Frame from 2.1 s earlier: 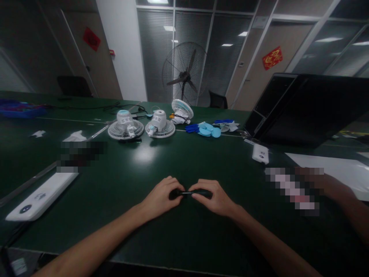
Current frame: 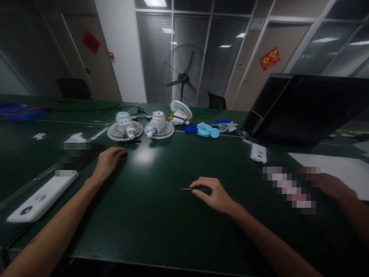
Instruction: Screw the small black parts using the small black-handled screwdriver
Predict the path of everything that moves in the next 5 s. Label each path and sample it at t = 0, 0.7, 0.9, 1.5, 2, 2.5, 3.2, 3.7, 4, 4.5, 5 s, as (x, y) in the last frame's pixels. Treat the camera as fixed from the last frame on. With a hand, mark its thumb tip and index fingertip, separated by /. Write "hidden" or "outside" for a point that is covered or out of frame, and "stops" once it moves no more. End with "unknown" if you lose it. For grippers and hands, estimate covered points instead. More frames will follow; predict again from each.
small black plastic part: (124, 155) (123, 155) (123, 155) (123, 154) (142, 164) (173, 189) (174, 190) (172, 190) (174, 191) (139, 163) (127, 157)
left hand: (124, 152)/(126, 152) (126, 153)/(126, 153) (125, 154)/(125, 153) (123, 153)/(123, 153) (142, 165)/(143, 164) (177, 194)/(180, 186) (180, 196)/(181, 193) (180, 196)/(180, 193) (180, 198)/(180, 194) (139, 166)/(141, 164) (125, 162)/(124, 157)

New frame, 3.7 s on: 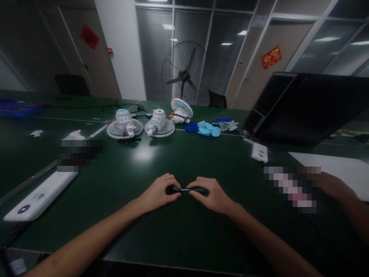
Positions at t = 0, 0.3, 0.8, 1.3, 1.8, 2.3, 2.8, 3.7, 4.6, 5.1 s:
small black plastic part: (174, 189) (175, 191) (139, 161) (127, 155) (128, 156) (128, 155) (129, 155) (164, 180) (175, 191) (175, 192)
left hand: (181, 196)/(182, 192) (181, 198)/(181, 193) (140, 165)/(142, 162) (125, 161)/(124, 155) (123, 157)/(121, 155) (128, 154)/(126, 153) (129, 156)/(129, 153) (166, 183)/(169, 181) (180, 196)/(183, 192) (181, 197)/(182, 194)
right hand: (192, 194)/(188, 190) (191, 191)/(186, 186) (197, 187)/(192, 183) (197, 187)/(192, 183) (197, 187)/(192, 183) (196, 187)/(192, 183) (196, 187)/(192, 183) (195, 190)/(191, 186) (192, 194)/(187, 191) (190, 194)/(186, 190)

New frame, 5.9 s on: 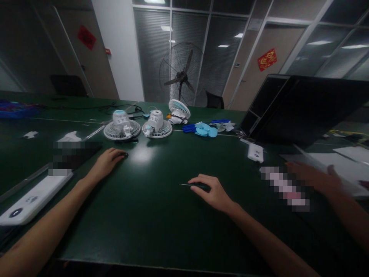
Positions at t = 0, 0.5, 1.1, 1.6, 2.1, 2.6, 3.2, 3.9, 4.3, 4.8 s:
small black plastic part: (124, 155) (122, 156) (122, 156) (122, 156) (123, 156) (124, 157) (172, 188) (172, 190) (173, 191) (164, 186)
left hand: (126, 157)/(128, 155) (120, 162)/(117, 159) (114, 166)/(113, 164) (116, 159)/(116, 157) (124, 157)/(124, 154) (127, 158)/(126, 156) (178, 193)/(181, 190) (178, 194)/(180, 191) (179, 196)/(181, 193) (161, 186)/(167, 185)
right hand: (194, 188)/(190, 184) (195, 188)/(190, 183) (195, 188)/(190, 184) (194, 188)/(190, 184) (194, 188)/(189, 184) (193, 189)/(189, 185) (193, 191)/(189, 188) (192, 190)/(188, 187) (188, 193)/(185, 188) (195, 188)/(190, 183)

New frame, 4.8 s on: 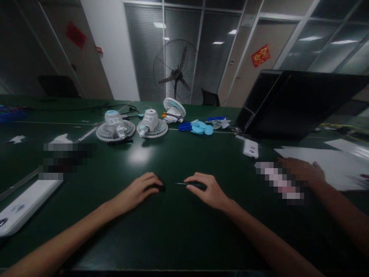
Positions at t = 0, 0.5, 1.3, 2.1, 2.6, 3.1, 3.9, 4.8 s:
small black plastic part: (159, 187) (121, 157) (120, 158) (121, 157) (121, 157) (143, 171) (167, 190) (123, 158)
left hand: (155, 187)/(162, 185) (121, 160)/(120, 154) (117, 155)/(115, 153) (121, 157)/(120, 156) (121, 158)/(120, 155) (147, 173)/(148, 172) (173, 195)/(175, 192) (128, 158)/(126, 154)

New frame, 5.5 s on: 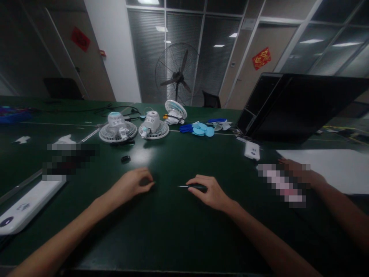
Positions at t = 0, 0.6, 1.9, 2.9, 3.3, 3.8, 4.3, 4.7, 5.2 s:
small black plastic part: (126, 159) (126, 159) (124, 161) (123, 160) (164, 183) (168, 189) stops
tiny green circuit board: (155, 182) (129, 158) (128, 158) (128, 158) (168, 184) (174, 189) hidden hidden hidden
left hand: (152, 184)/(151, 182) (129, 159)/(125, 157) (125, 158)/(124, 155) (128, 159)/(126, 158) (167, 187)/(170, 183) (174, 194)/(177, 191) stops

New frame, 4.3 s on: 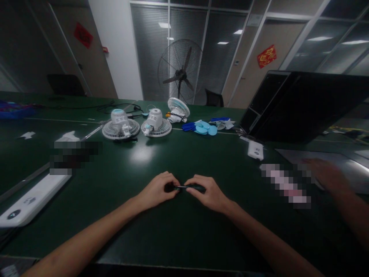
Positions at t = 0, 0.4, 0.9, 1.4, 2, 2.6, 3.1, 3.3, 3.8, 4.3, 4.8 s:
small black plastic part: (171, 187) (172, 188) (172, 189) (155, 177) (124, 155) (126, 156) (125, 157) (125, 157) (126, 159) (129, 159) (174, 186)
left hand: (177, 192)/(179, 189) (177, 193)/(179, 190) (178, 193)/(180, 190) (150, 178)/(157, 176) (123, 160)/(121, 154) (123, 155)/(122, 153) (124, 156)/(124, 155) (124, 157)/(124, 155) (126, 161)/(126, 159) (130, 163)/(132, 160) (173, 191)/(176, 190)

